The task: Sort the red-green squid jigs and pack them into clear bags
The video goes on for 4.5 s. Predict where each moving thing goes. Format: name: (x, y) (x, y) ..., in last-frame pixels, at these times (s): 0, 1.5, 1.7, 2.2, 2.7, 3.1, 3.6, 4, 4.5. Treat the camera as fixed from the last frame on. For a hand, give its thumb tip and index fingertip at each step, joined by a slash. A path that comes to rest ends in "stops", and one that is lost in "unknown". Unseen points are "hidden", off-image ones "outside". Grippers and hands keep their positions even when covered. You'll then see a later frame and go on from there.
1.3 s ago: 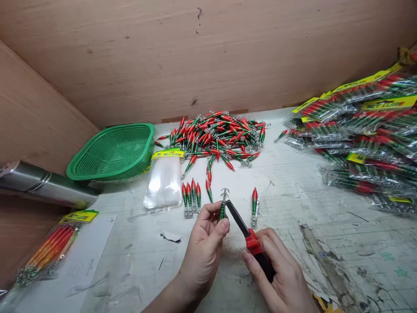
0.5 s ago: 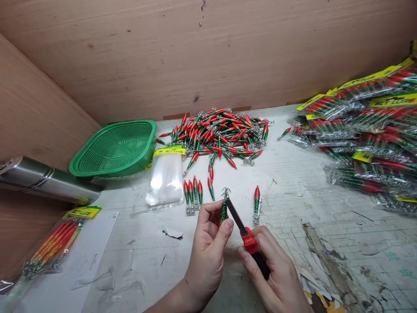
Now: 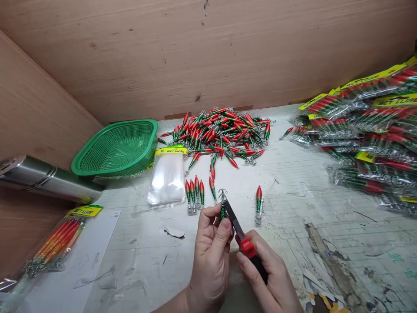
red and black pliers: (248, 250) (269, 252) (268, 252) (320, 242) (360, 235) (386, 230) outside stops
red-green squid jig: (223, 212) (229, 211) (228, 212) (222, 213) (213, 190) (225, 199) (219, 194) stops
red-green squid jig: (259, 203) (259, 203) (259, 203) (259, 203) (259, 203) (259, 203) (259, 204) (274, 195) (279, 200)
left hand: (232, 219)/(224, 212) (231, 217)/(230, 209) (230, 216)/(229, 210) (221, 209)/(222, 222) (211, 194)/(218, 189) (220, 192)/(232, 198) (217, 162)/(207, 156) (211, 166)/(202, 159) (210, 169)/(207, 174)
right hand: (242, 255)/(238, 260) (260, 258)/(262, 269) (259, 260)/(261, 271) unknown

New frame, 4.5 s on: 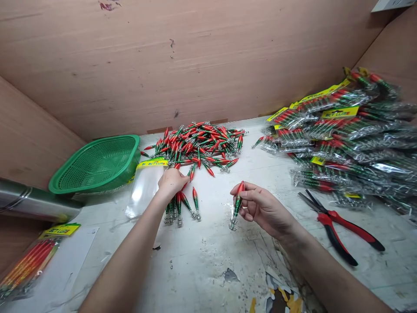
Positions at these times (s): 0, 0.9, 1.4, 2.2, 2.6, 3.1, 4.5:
red-green squid jig: (191, 173) (212, 188) (217, 193) (207, 208) stops
red-green squid jig: (237, 204) (248, 194) (255, 197) (213, 203) stops
red-green squid jig: hidden hidden hidden hidden (185, 162) (185, 149) (217, 181)
red-green squid jig: hidden hidden hidden hidden hidden (230, 167) (252, 181)
left hand: (188, 179)/(185, 183) (208, 188)/(205, 182) (214, 195)/(209, 181) (194, 172)/(190, 169) (185, 161)/(183, 164) (187, 147)/(186, 150) (210, 169)/(213, 158)
right hand: (238, 194)/(234, 194) (250, 185)/(243, 185) (254, 187)/(243, 184) (219, 176)/(218, 175) (236, 155)/(232, 159) (240, 164)/(233, 166) (259, 173)/(243, 162)

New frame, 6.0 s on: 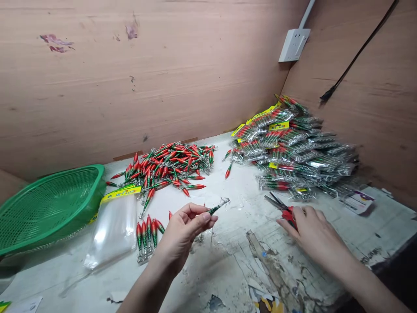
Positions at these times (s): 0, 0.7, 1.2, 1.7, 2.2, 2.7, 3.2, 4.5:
red and black pliers: (291, 217) (248, 250) (241, 247) (239, 249) (245, 249) (285, 219) stops
red-green squid jig: (212, 210) (210, 212) (212, 215) (212, 217) (211, 212) (216, 227) (201, 223) (201, 223)
red-green squid jig: (194, 187) (194, 187) (194, 187) (194, 187) (194, 187) (194, 187) (199, 177) (201, 210)
red-green squid jig: (229, 170) (229, 170) (229, 170) (229, 170) (229, 170) (229, 170) (228, 169) (214, 207)
left hand: (212, 214)/(205, 211) (216, 220)/(211, 206) (219, 224)/(211, 209) (220, 226)/(213, 213) (213, 218)/(210, 206) (215, 219)/(222, 228) (199, 186)/(205, 188) (200, 197)/(201, 187)
right hand: (278, 216)/(288, 218) (243, 259)/(243, 267) (235, 255)/(232, 259) (234, 257)/(229, 257) (241, 253)/(245, 268) (278, 223)/(283, 221) (231, 174)/(227, 177) (220, 195)/(212, 191)

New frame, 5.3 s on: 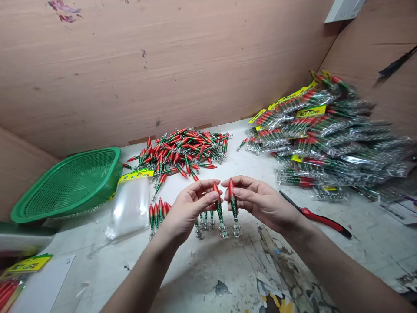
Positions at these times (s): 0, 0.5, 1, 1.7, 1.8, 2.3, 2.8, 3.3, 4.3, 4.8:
red-green squid jig: (233, 205) (230, 213) (234, 216) stops
red-green squid jig: hidden hidden hidden (154, 158) (154, 160) (161, 175) (162, 179) (171, 180) (233, 210) (234, 211)
red-green squid jig: hidden hidden hidden (194, 164) (193, 160) (194, 163) (196, 168) (199, 177) (239, 210) (240, 210)
red-green squid jig: hidden hidden hidden (182, 182) (183, 187) (183, 187) (183, 187) (183, 187) (183, 187) (203, 179)
left hand: (220, 194)/(218, 185) (203, 184)/(200, 177) (172, 173)/(169, 172) (161, 156)/(159, 155) (160, 158)/(158, 156) (160, 162)/(163, 159) (160, 166)/(168, 156) (171, 169)/(178, 161) (231, 197)/(230, 186) (201, 172)/(204, 177)
right hand: (232, 190)/(226, 187) (227, 191)/(226, 187) (188, 166)/(191, 163) (193, 150)/(195, 150) (193, 155)/(195, 156) (188, 188)/(190, 183) (190, 179)/(192, 176) (213, 160)/(210, 161) (243, 193)/(242, 193) (205, 182)/(206, 180)

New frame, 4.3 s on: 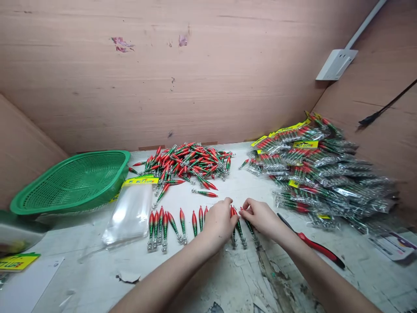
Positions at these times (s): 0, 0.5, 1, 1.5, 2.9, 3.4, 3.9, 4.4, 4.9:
red-green squid jig: (205, 193) (212, 192) (230, 178) (235, 188) (256, 227) stops
red-green squid jig: hidden (206, 179) (201, 177) (213, 196) (188, 227) stops
red-green squid jig: hidden hidden hidden hidden hidden hidden hidden (217, 177) (215, 166)
left hand: (232, 214)/(231, 202) (205, 185)/(207, 190) (191, 166)/(191, 163) (211, 184)/(211, 177) unknown
right hand: (243, 211)/(242, 211) (207, 196)/(208, 193) (228, 179)/(230, 181) (232, 182)/(228, 179) (248, 208)/(250, 209) (203, 186)/(206, 181) (210, 179)/(212, 177) (216, 175)/(217, 178) (213, 165)/(215, 168)

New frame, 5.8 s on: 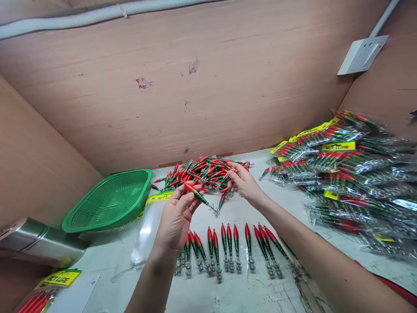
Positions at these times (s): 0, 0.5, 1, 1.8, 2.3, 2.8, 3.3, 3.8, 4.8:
red-green squid jig: (222, 202) (222, 202) (222, 202) (222, 202) (222, 202) (221, 207) (202, 209) (218, 208) (202, 227)
red-green squid jig: (200, 197) (199, 196) (196, 197) (242, 240) hidden hidden hidden hidden hidden
red-green squid jig: (227, 169) (221, 186) (219, 195) (303, 229) (292, 248) hidden hidden hidden hidden
red-green squid jig: hidden hidden hidden hidden hidden (227, 185) (232, 184) (245, 205) (246, 206)
left hand: (194, 192)/(189, 185) (194, 192)/(190, 186) (193, 192)/(190, 186) (239, 233)/(240, 217) (219, 207)/(217, 206) (214, 212)/(214, 208) (201, 213)/(202, 211) (218, 201)/(216, 202) (201, 222)/(202, 212)
right hand: (228, 172)/(226, 167) (219, 182)/(219, 177) (216, 178)/(215, 176) (290, 219)/(284, 214) (265, 210)/(260, 206) (228, 180)/(232, 178) (229, 179)/(232, 182) (245, 191)/(245, 194) (244, 192)/(245, 193)

